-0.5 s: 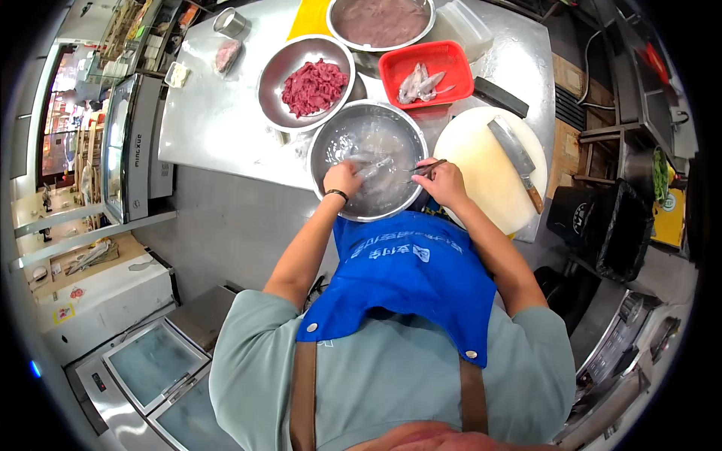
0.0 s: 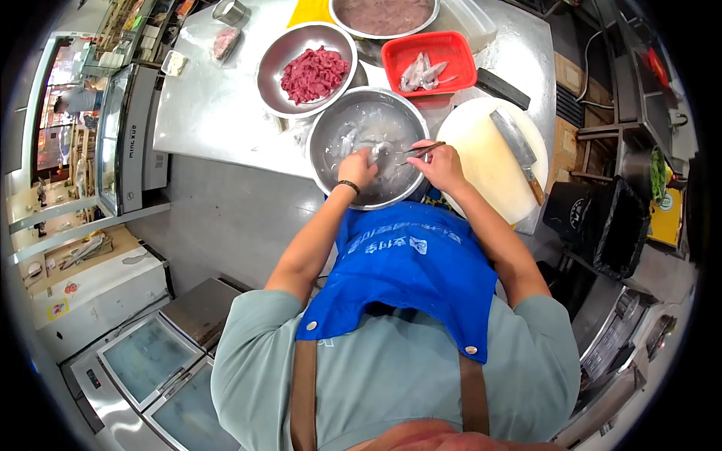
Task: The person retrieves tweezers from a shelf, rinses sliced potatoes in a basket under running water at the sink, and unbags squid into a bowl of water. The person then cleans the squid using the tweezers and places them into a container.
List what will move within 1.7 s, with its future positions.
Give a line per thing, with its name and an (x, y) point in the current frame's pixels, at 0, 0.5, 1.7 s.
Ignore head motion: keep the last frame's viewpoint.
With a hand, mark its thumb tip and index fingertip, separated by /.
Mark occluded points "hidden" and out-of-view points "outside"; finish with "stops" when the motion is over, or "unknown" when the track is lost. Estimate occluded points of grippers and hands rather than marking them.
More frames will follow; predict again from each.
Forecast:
metal tweezers: (424, 148) (404, 149) (395, 184)
small pale squid: (377, 151) (369, 163) (362, 174)
right hand: (411, 161)/(417, 151) (389, 162)/(393, 155) (382, 191)/(386, 181)

